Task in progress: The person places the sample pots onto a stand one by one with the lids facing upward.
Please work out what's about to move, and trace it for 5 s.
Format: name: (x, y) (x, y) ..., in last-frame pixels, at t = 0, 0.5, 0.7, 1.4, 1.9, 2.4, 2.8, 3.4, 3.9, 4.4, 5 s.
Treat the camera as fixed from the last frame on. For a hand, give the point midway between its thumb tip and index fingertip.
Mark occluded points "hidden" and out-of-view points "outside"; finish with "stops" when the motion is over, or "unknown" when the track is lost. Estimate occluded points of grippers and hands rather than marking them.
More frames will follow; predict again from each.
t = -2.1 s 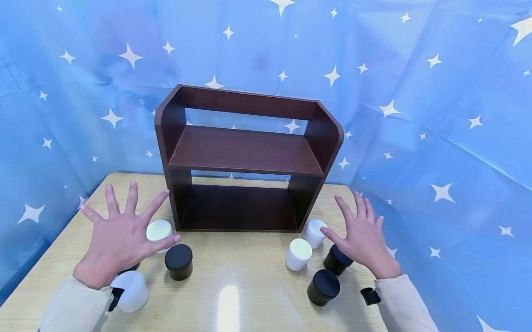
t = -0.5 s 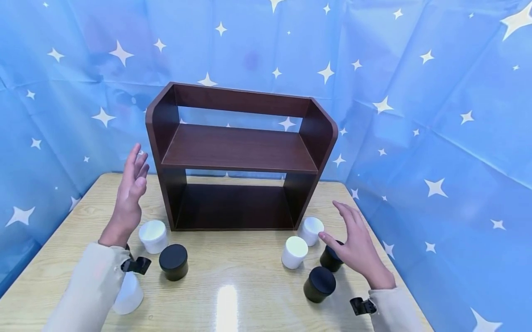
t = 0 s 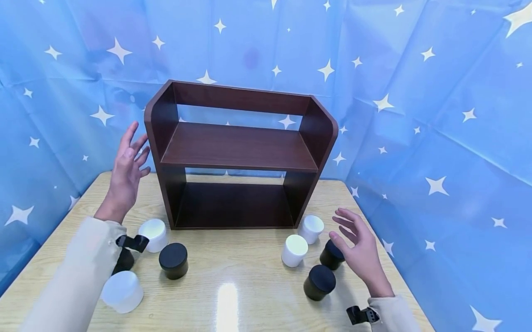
black sample pot: (319, 282) (319, 282) (319, 282) (319, 282) (319, 282) (318, 283) (317, 282) (318, 283) (316, 278) (318, 268) (318, 247)
left hand: (144, 134) (142, 113) (144, 109) (154, 103) stops
right hand: (341, 221) (346, 231) (345, 238) (337, 257) (327, 267) (318, 278) (315, 282) (315, 283) (314, 280) (315, 269) (313, 243)

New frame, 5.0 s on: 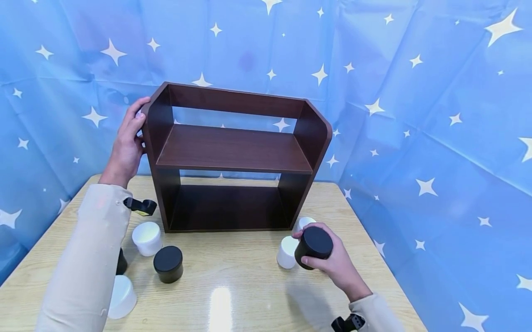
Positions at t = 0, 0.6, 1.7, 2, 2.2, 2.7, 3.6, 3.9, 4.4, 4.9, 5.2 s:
black sample pot: (314, 247) (309, 225) (298, 170) (296, 157) (290, 156) (288, 145) (286, 132) stops
right hand: (309, 244) (302, 223) (294, 162) (293, 151) (289, 148) (290, 138) (290, 126) (290, 128) (290, 126) (290, 120) (292, 113)

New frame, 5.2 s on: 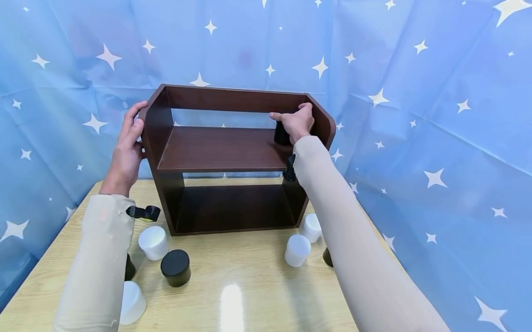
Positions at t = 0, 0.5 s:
right hand: (292, 109) (293, 97)

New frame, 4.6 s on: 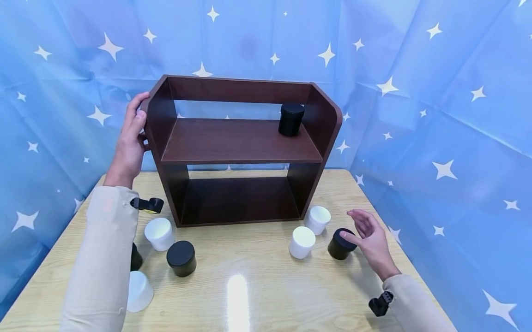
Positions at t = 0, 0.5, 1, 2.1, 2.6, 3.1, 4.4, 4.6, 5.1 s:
black sample pot: (341, 244) (341, 244) (342, 243) (342, 242) (343, 240) (343, 237) (333, 224) (332, 220) (323, 200)
right hand: (353, 221) (347, 230) (343, 233) (340, 236) (341, 235) (341, 231) (330, 219) (328, 215) (319, 195)

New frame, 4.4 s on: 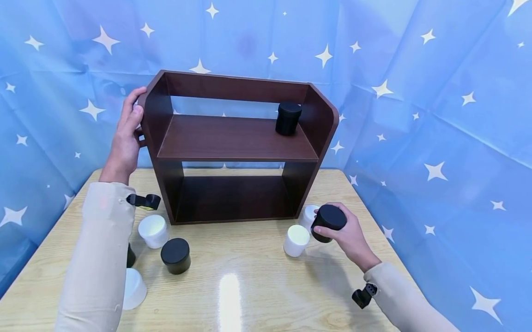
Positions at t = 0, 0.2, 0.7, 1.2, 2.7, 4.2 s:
black sample pot: (328, 222) (327, 219) (319, 199) (307, 164) (293, 132) (293, 131)
right hand: (325, 218) (323, 214) (315, 194) (302, 156) (298, 122) (296, 103)

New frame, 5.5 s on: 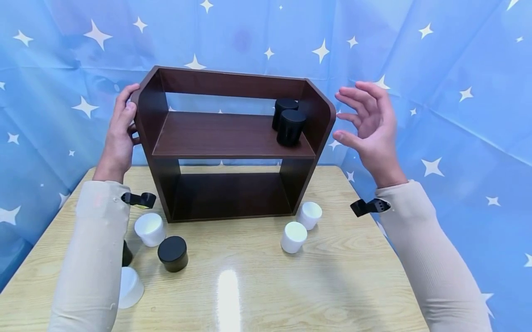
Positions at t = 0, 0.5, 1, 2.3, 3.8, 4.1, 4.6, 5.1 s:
white sample pot: (309, 215) (309, 215) (309, 215) (310, 214) (309, 213) (310, 211) (316, 207) (315, 202)
right hand: (350, 108) (351, 145) (332, 176) (313, 208) (309, 211) (310, 210) (315, 205) (315, 200)

